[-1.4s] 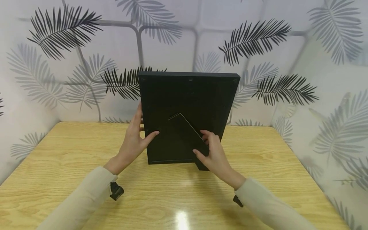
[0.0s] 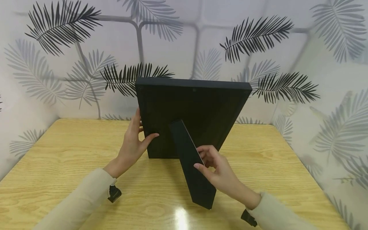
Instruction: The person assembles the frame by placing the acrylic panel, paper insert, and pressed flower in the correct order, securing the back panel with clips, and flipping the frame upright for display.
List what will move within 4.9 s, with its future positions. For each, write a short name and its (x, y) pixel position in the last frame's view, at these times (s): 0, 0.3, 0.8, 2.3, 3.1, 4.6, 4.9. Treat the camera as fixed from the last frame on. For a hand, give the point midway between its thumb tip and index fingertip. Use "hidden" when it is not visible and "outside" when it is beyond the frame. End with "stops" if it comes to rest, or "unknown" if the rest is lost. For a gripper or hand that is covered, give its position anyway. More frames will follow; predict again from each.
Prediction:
black picture frame: (189, 119) (189, 122) (190, 127) stops
left hand: (153, 121) (154, 122) (157, 128) (156, 130) (146, 125) (170, 145) (174, 147)
right hand: (196, 155) (195, 159) (193, 164) (228, 141) (250, 117) (234, 93) (232, 91)

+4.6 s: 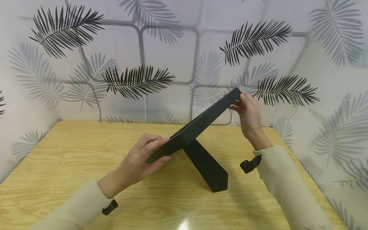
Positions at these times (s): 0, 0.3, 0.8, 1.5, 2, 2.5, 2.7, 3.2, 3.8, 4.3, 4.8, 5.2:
black picture frame: (191, 131) (190, 131) (189, 132) (188, 132) (187, 132) (184, 136) stops
left hand: (170, 146) (175, 148) (163, 149) (164, 154) (177, 162) (191, 169) (190, 165) (163, 122) (164, 124) (158, 129) (150, 137) (147, 141)
right hand: (234, 95) (231, 93) (237, 94) (220, 102) (215, 95) (209, 94) (208, 93) (218, 101) (216, 117) (227, 113) (233, 102) (227, 94)

